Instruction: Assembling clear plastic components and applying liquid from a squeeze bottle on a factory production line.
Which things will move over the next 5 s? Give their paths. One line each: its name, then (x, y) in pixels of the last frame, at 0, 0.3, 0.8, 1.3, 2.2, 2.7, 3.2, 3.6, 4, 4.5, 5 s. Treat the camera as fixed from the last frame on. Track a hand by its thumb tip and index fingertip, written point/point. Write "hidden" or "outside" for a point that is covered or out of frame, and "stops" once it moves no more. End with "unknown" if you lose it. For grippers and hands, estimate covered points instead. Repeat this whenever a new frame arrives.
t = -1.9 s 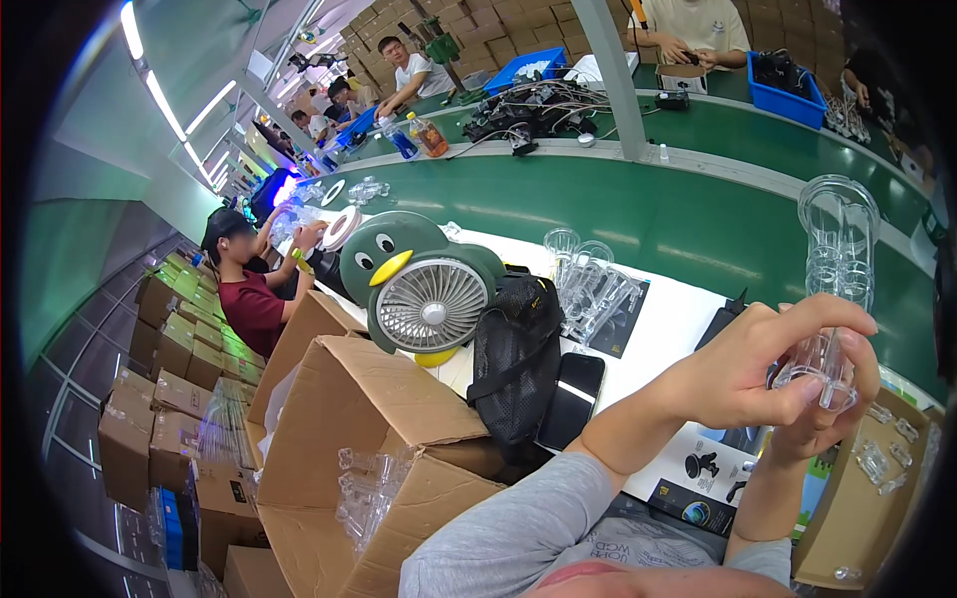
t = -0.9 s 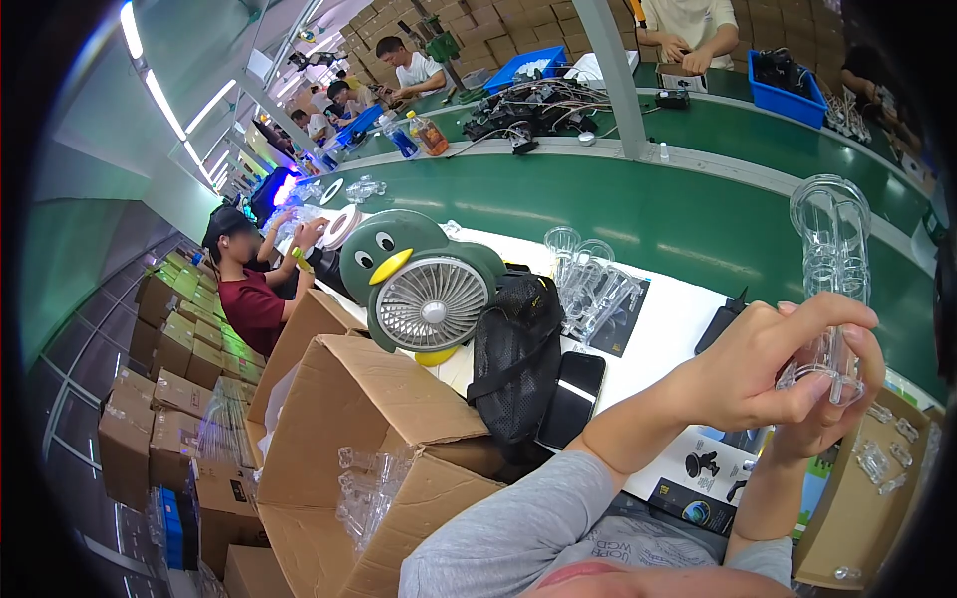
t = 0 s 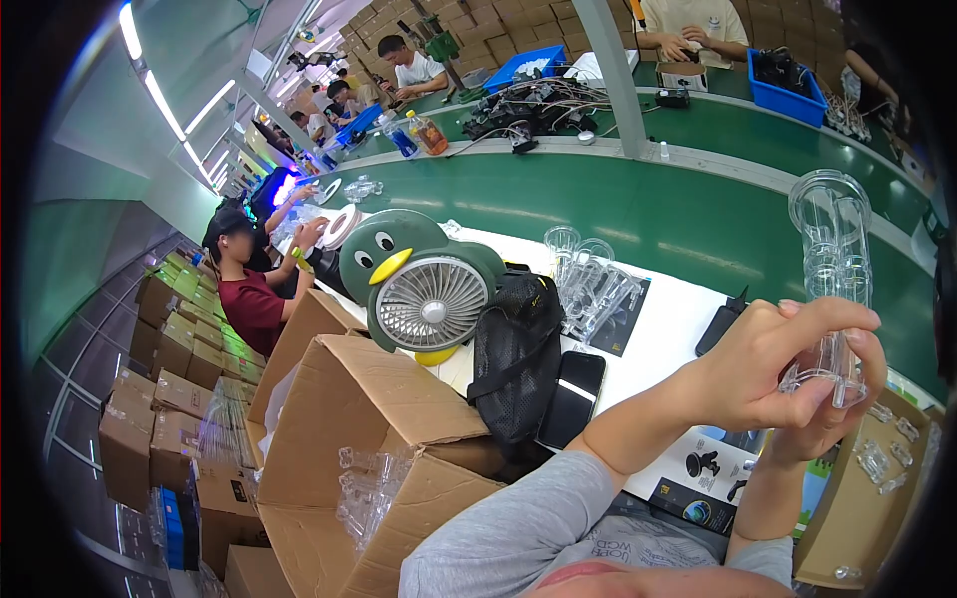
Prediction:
left hand: (823, 395)/(862, 311) (820, 394)/(862, 309) (821, 400)/(862, 316) (829, 394)/(865, 326) (830, 403)/(861, 332) (817, 397)/(853, 318) (822, 400)/(856, 316) stops

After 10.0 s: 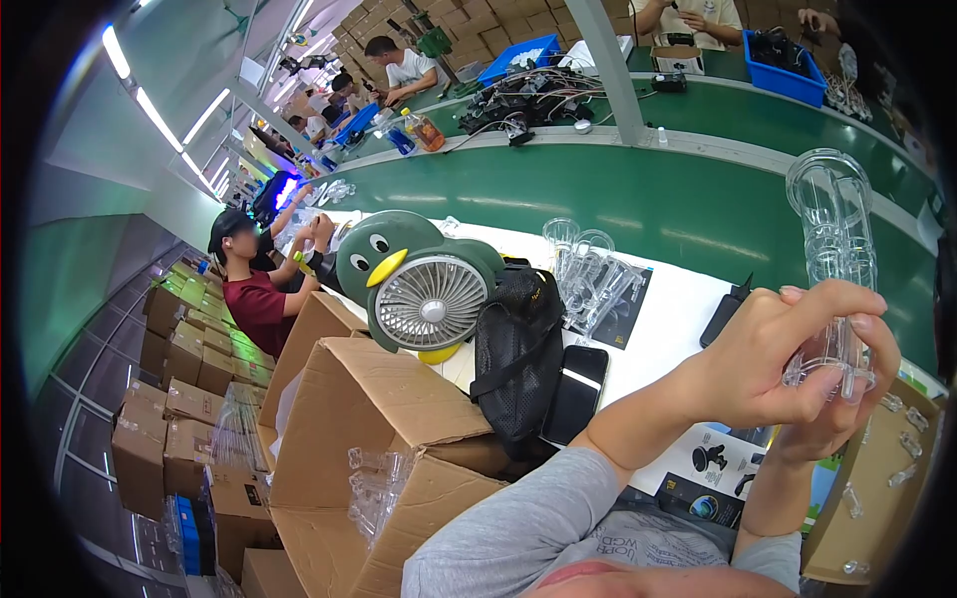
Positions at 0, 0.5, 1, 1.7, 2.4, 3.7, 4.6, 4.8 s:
left hand: (820, 384)/(863, 295) (821, 384)/(864, 294) (820, 384)/(862, 295) (822, 379)/(862, 291) (826, 380)/(864, 287) (808, 353)/(822, 264) (808, 345)/(811, 262) (808, 350)/(813, 267)
right hand: (853, 384)/(858, 314) (854, 389)/(859, 307) (853, 387)/(859, 309) (856, 389)/(857, 309) (853, 384)/(858, 305) (813, 349)/(826, 291) (813, 358)/(823, 298) (814, 360)/(824, 299)

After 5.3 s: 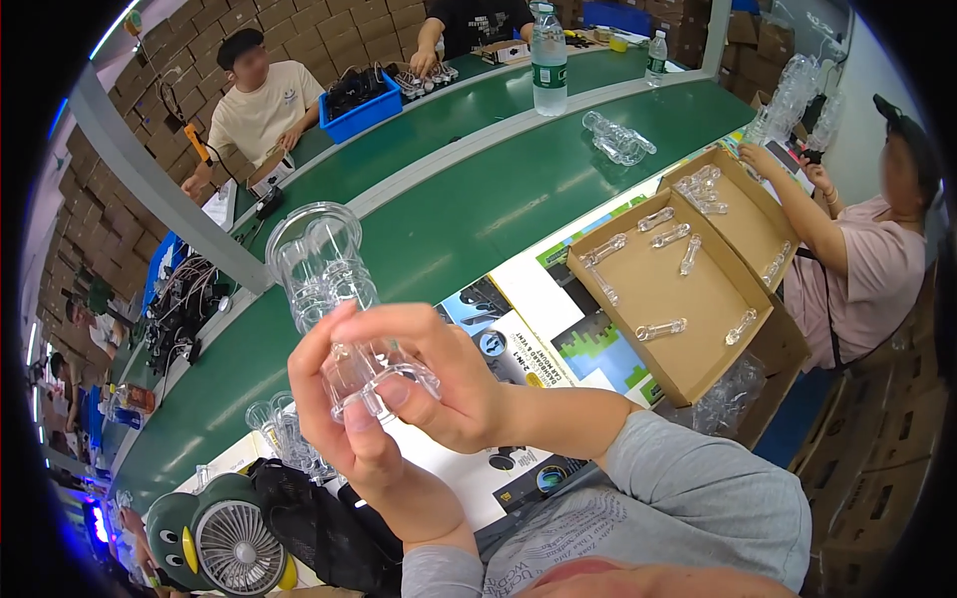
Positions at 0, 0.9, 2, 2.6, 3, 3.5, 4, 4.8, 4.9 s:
clear plastic piece with round flared rim: (335, 298) (359, 280) (435, 227) (434, 230) (433, 232) hidden hidden (426, 235) (427, 235)
left hand: (351, 403)/(330, 310) (415, 382)/(406, 318) (367, 349)/(364, 341) (358, 344)/(345, 340) (356, 356)/(333, 346) (361, 365)/(342, 358) stops
right hand: (380, 400)/(349, 334) (403, 278)/(364, 220) (488, 220)/(439, 171) stops

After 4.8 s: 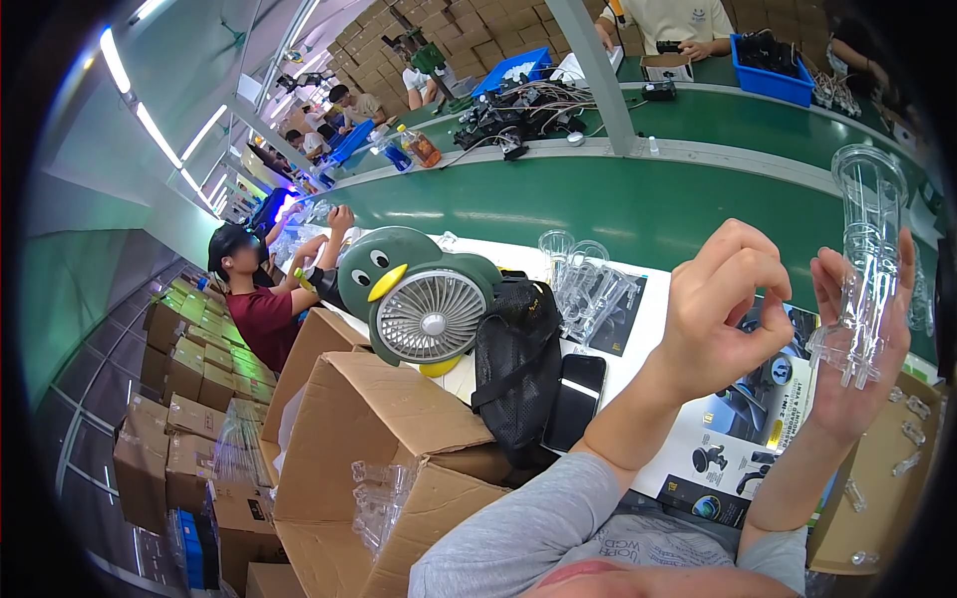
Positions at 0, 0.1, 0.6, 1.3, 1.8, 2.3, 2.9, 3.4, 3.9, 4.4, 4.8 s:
clear plastic piece with round flared rim: (866, 263) (867, 264) (868, 267) (867, 266) (866, 266) (870, 268) (900, 248) (906, 281) (871, 205) (794, 245) (825, 272)
clear plastic figure body with two arms: (920, 299) (920, 299) (920, 299) (920, 299) (920, 299) (920, 299) (920, 299) (906, 281) (892, 195) (738, 201) (640, 216)
left hand: (763, 303)/(775, 291) (763, 303)/(776, 291) (768, 302)/(779, 292) (765, 303)/(776, 295) (762, 296)/(769, 286) (764, 310)/(771, 297) (696, 277)/(694, 257) (693, 279)/(692, 262) (710, 196)/(715, 168) (634, 165)/(661, 158) (547, 187)/(592, 167)
right hand: (901, 300)/(885, 225) (901, 301)/(885, 225) (902, 299)/(886, 225) (900, 301)/(886, 226) (897, 300)/(883, 223) (900, 305)/(890, 228) (890, 238)/(892, 225) (907, 261)/(906, 266) (874, 206)/(864, 193) (773, 304)/(774, 236) (813, 332)/(838, 247)

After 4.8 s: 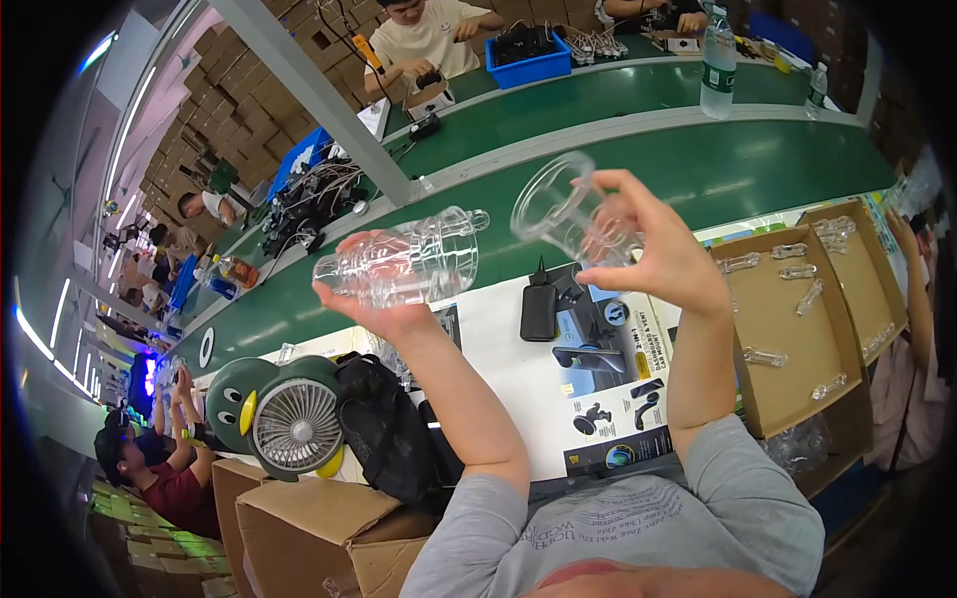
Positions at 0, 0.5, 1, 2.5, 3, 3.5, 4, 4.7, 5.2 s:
clear plastic piece with round flared rim: (580, 220) (550, 301) (549, 316) (558, 285) (532, 373) (516, 405) (514, 413) (530, 413) (526, 396)
clear plastic figure body with two arms: (404, 263) (396, 304) (403, 313) (365, 352) (371, 461) (388, 500) (401, 516) (428, 520) (412, 508)
left hand: (319, 278)/(350, 242) (292, 341)/(299, 275) (293, 353)/(296, 276) (326, 406)/(301, 307) (325, 557)/(252, 476) outside/(274, 555) outside/(289, 581) outside outside/(295, 583)
right hand: (595, 275)/(586, 190) (578, 342)/(548, 267) (578, 358)/(542, 287) (565, 313)/(544, 266) (525, 378)/(516, 342) (514, 403)/(493, 381) (514, 408)/(491, 389) (532, 399)/(505, 388) (525, 390)/(496, 371)

